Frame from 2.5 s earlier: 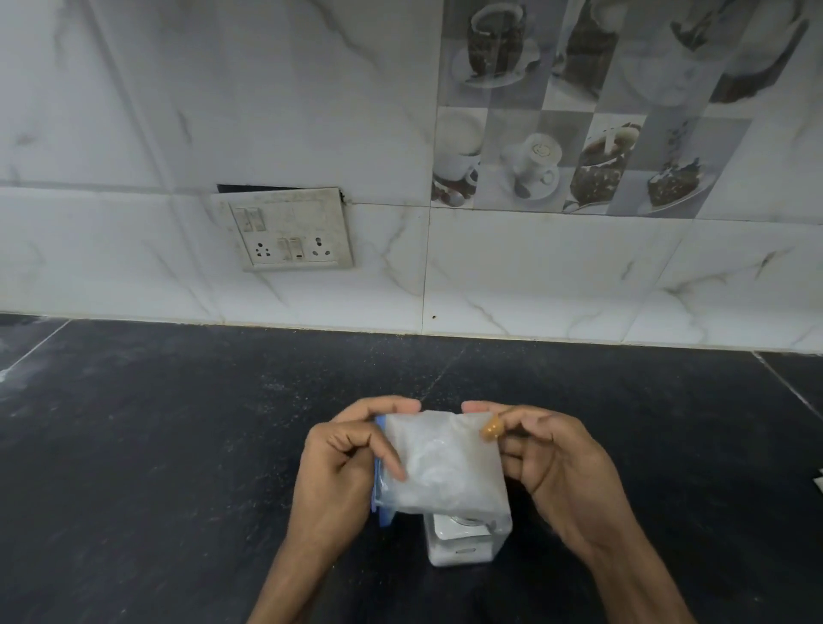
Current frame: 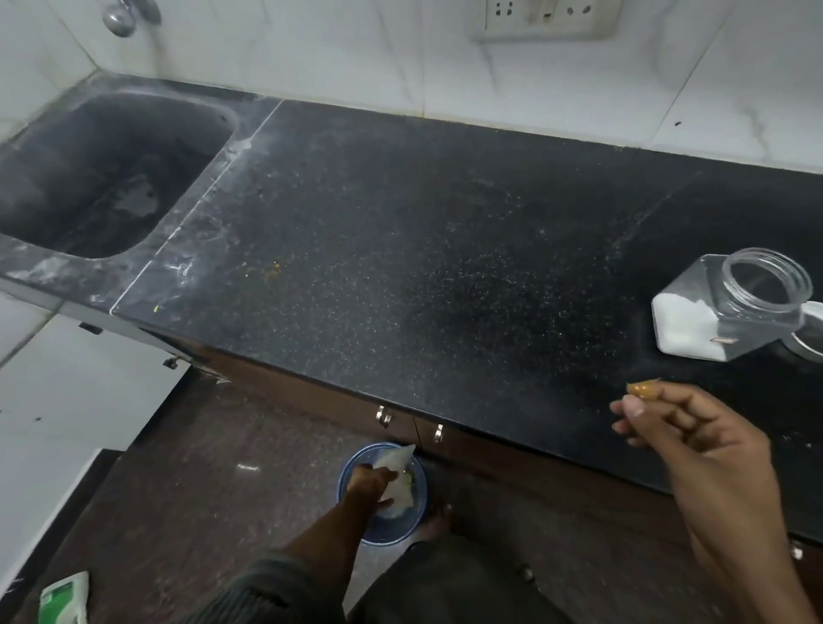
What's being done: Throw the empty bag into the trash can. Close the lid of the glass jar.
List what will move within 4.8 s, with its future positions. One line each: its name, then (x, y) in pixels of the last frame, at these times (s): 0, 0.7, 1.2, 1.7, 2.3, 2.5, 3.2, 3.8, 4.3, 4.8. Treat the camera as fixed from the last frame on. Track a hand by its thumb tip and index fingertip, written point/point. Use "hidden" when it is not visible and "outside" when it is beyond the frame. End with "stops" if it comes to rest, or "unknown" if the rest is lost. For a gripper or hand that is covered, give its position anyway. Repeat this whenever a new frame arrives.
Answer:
clear plastic zip bag: (395, 473) (408, 450) hidden hidden hidden hidden hidden hidden hidden hidden
round metal-rimmed jar lid: (808, 331) (808, 331) (808, 331) (808, 324) outside outside (744, 282) (764, 276) (736, 277) (737, 278)
left hand: (394, 473)/(379, 466) (298, 248)/(284, 242) (766, 287)/(759, 234) outside/(785, 235) outside/(817, 227) outside/(775, 233) (795, 305)/(756, 237) (806, 318)/(739, 231) (798, 294)/(719, 229) (813, 326)/(738, 238)
right hand: (635, 405)/(628, 392) (599, 331)/(599, 320) (782, 315)/(803, 299) (795, 328)/outside outside outside (732, 296)/(784, 295) (763, 291)/(799, 303) (726, 275)/(741, 235) (744, 292)/(758, 224)

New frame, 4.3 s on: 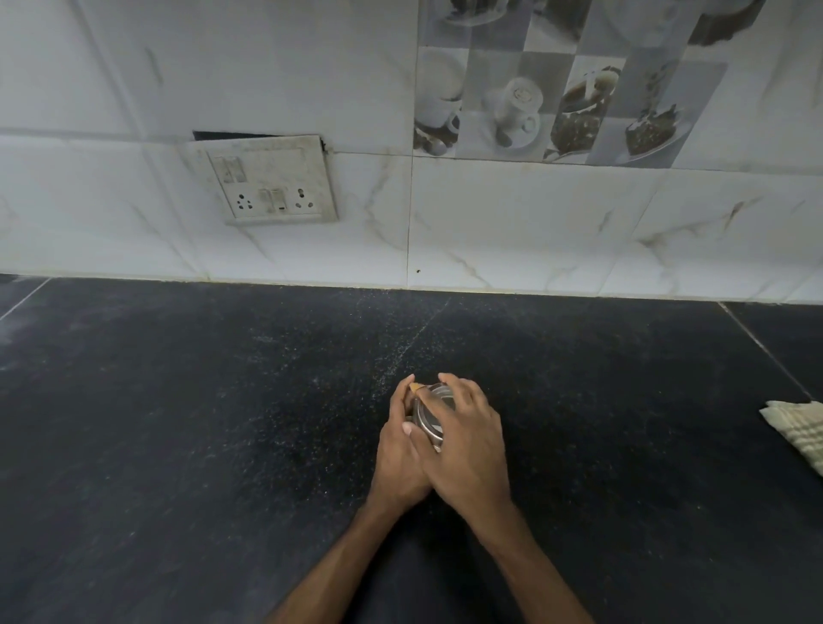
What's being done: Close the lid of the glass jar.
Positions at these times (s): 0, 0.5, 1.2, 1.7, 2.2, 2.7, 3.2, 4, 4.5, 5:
left hand: (460, 429)/(412, 373) (478, 455)/(424, 381) (473, 462)/(428, 386) stops
right hand: (407, 422)/(419, 382) (425, 434)/(427, 371) (443, 443)/(410, 389) (435, 440)/(418, 370) (424, 446)/(428, 360) (434, 442)/(428, 365) (425, 431)/(442, 359) (426, 441)/(439, 355) (427, 442)/(440, 349) (412, 432)/(454, 353)

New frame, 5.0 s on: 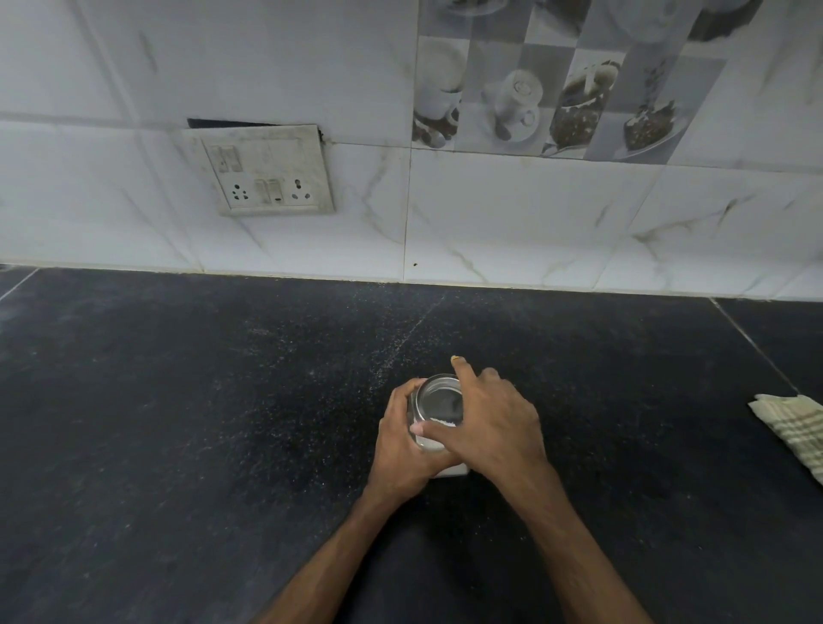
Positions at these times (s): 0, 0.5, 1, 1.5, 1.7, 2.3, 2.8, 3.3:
left hand: (471, 447)/(431, 381) (470, 448)/(429, 383) (475, 450)/(431, 383) (473, 449)/(428, 383) (471, 444)/(429, 383) (463, 440)/(430, 385) (451, 417)/(440, 375) (460, 431)/(439, 380)
right hand: (411, 424)/(453, 345) (426, 442)/(430, 353) (431, 464)/(439, 370) (423, 461)/(439, 373) (415, 436)/(410, 356) (412, 420)/(414, 385) (406, 406)/(427, 371) (403, 408)/(435, 369)

